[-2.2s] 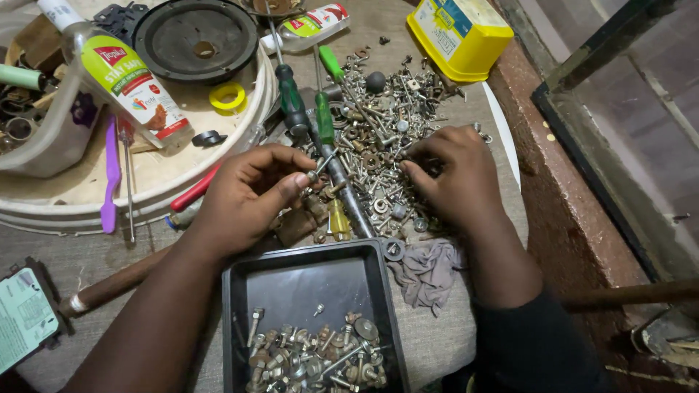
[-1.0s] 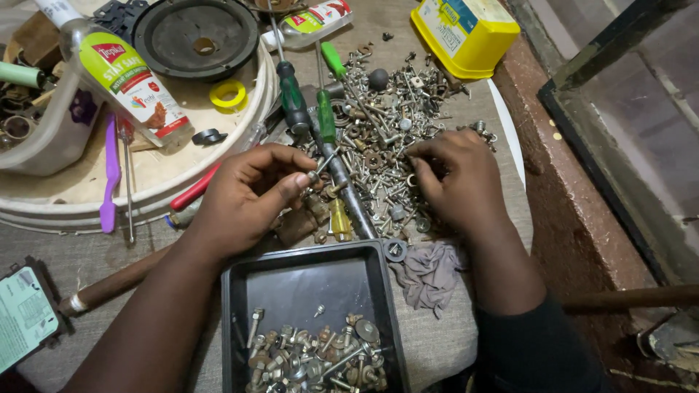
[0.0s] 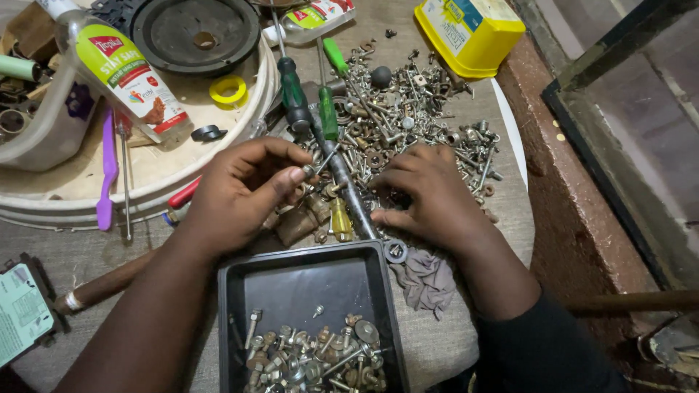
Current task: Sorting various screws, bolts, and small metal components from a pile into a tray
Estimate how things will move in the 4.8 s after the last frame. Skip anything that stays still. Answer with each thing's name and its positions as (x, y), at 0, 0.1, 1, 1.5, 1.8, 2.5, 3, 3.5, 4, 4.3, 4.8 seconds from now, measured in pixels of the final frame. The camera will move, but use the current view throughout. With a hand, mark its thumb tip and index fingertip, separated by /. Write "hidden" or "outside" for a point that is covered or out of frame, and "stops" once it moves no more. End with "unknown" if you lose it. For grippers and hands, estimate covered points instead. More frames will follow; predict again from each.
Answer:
long silver bolt: (317, 167) (314, 166) (310, 173) (309, 172) (307, 173) (303, 169) (303, 171) (306, 173) (307, 174) (313, 179) (320, 185)
small metal nut: hidden hidden hidden hidden hidden hidden hidden (435, 134) (430, 136) (429, 138) (422, 141)
left hand: (300, 172)/(307, 157) (299, 172)/(306, 157) (301, 173)/(308, 158) (302, 172)/(307, 157) (301, 174)/(305, 158) (298, 171)/(303, 158) (296, 172)/(302, 161) (299, 175)/(305, 164) (298, 177)/(307, 165) (305, 183)/(312, 172) (313, 188)/(319, 178)
right hand: (369, 224)/(378, 190) (368, 223)/(377, 191) (371, 226)/(359, 197) (388, 209)/(391, 200) (401, 178)/(396, 170) (397, 197)/(400, 183) (405, 179)/(398, 170) (441, 139)/(437, 127) (436, 140)/(434, 134) (435, 142)/(432, 135) (429, 145)/(427, 139)

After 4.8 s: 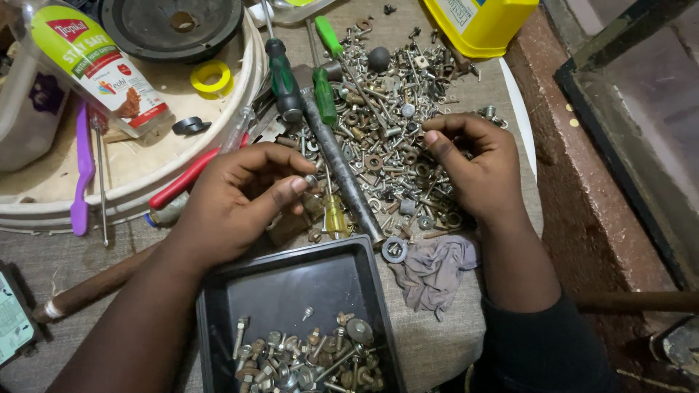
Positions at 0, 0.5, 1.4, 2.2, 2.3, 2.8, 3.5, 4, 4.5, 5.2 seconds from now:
long silver bolt: (309, 181) (310, 181) (309, 180) (308, 177) (308, 178) (306, 180) (294, 168) (253, 179) (267, 185) (260, 181)
stubby hex bolt: hidden hidden hidden hidden hidden hidden (370, 116) (351, 133) (322, 171) (369, 139)
left hand: (302, 185)/(309, 174) (303, 185)/(310, 173) (302, 183)/(311, 172) (299, 181)/(309, 171) (299, 182)/(307, 172) (297, 182)/(307, 170) (273, 165)/(295, 160) (301, 170)/(306, 160) (311, 181)/(317, 171) (303, 177)/(310, 172)
right hand: (429, 135)/(426, 128) (366, 177)/(337, 142) (381, 161)/(384, 150) (381, 126)/(367, 85) (381, 119)/(368, 90) (370, 126)/(373, 115) (372, 114)/(370, 108) (361, 139)/(352, 123) (325, 178)/(321, 163) (382, 136)/(378, 128)

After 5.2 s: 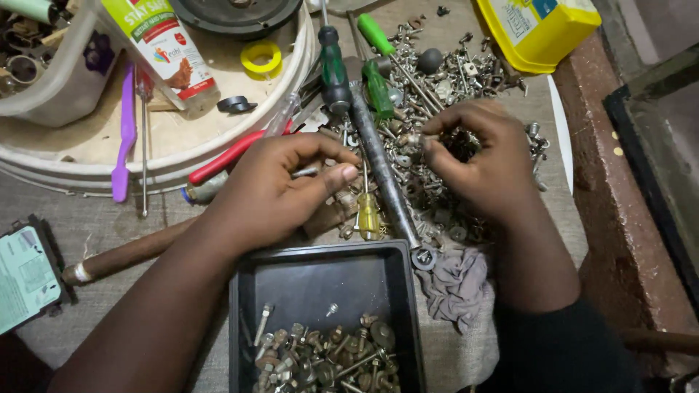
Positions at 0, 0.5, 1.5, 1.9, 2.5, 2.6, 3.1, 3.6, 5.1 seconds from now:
long silver bolt: (307, 171) (306, 160) (335, 161) stops
left hand: (352, 173)/(357, 169) (312, 166)/(319, 152) (338, 171)/(354, 159) (338, 171)/(354, 158) (339, 173)/(355, 161) stops
right hand: (430, 140)/(428, 132) (457, 119)/(462, 105) (434, 140)/(426, 137) (440, 111)/(431, 96) (416, 122)/(404, 64) (412, 123)/(396, 76) (418, 137)/(419, 133) (441, 96)/(448, 100) (416, 105)/(451, 63)

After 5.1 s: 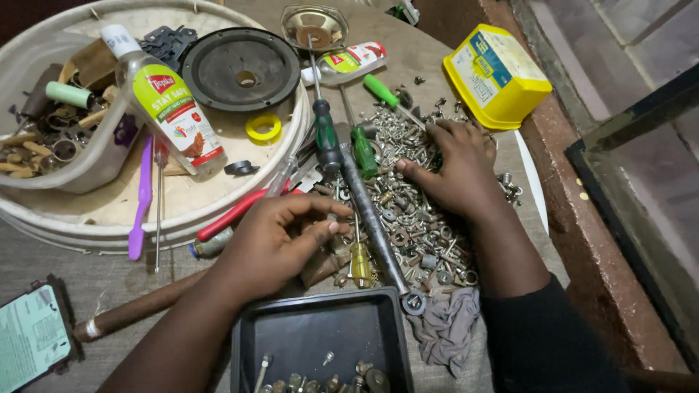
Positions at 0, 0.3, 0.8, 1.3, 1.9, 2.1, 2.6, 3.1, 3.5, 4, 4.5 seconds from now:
right hand: (400, 163)/(428, 126) (401, 167)/(411, 127) (404, 197)/(395, 180) (416, 193)/(403, 176) (413, 172)/(413, 162) (422, 168)/(409, 161) (425, 161)/(428, 147) (476, 152)/(477, 140) (457, 176)/(451, 155) (497, 152)/(476, 143) (496, 136)/(486, 127)

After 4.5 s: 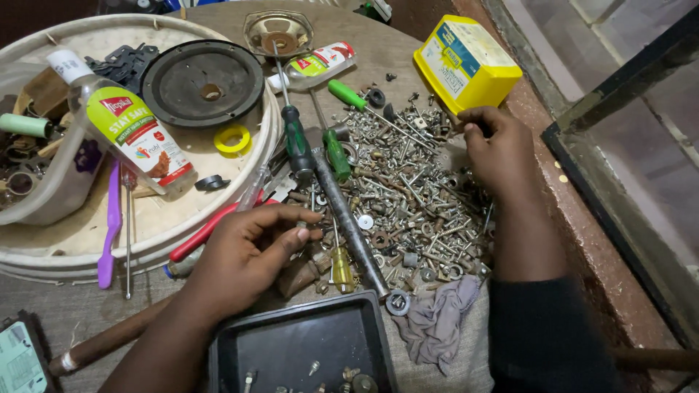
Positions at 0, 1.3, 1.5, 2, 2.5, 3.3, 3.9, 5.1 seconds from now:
small dark screw: hidden hidden hidden (431, 117) (431, 101) hidden hidden hidden
right hand: (470, 127)/(460, 118) (447, 125)/(437, 111) (442, 137)/(431, 108) (437, 127)/(434, 102) (435, 105)/(435, 90) (460, 231)/(454, 210) (460, 257)/(463, 240) (475, 244)/(473, 228)

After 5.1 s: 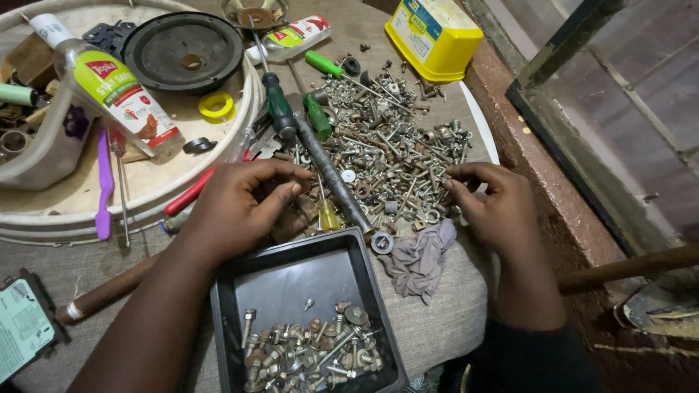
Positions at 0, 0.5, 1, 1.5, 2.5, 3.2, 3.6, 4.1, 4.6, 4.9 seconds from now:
short silver bolt: hidden hidden hidden hidden hidden hidden hidden hidden (377, 146) (314, 146)
left hand: (297, 187)/(313, 173) (298, 188)/(313, 174) (300, 187)/(315, 172) (298, 189)/(313, 174) (299, 194)/(314, 180) (305, 194)/(315, 168) (300, 193)/(310, 173) (301, 194)/(312, 177) (306, 193)/(316, 172) (303, 183)/(301, 146)
right hand: (448, 186)/(446, 172) (391, 221)/(388, 204) (411, 192)/(412, 186) (366, 185)/(361, 146) (392, 174)/(391, 166) (403, 145)/(408, 129) (402, 148)/(398, 136) (391, 171)/(391, 163) (384, 147)/(378, 137) (328, 139)/(323, 131)

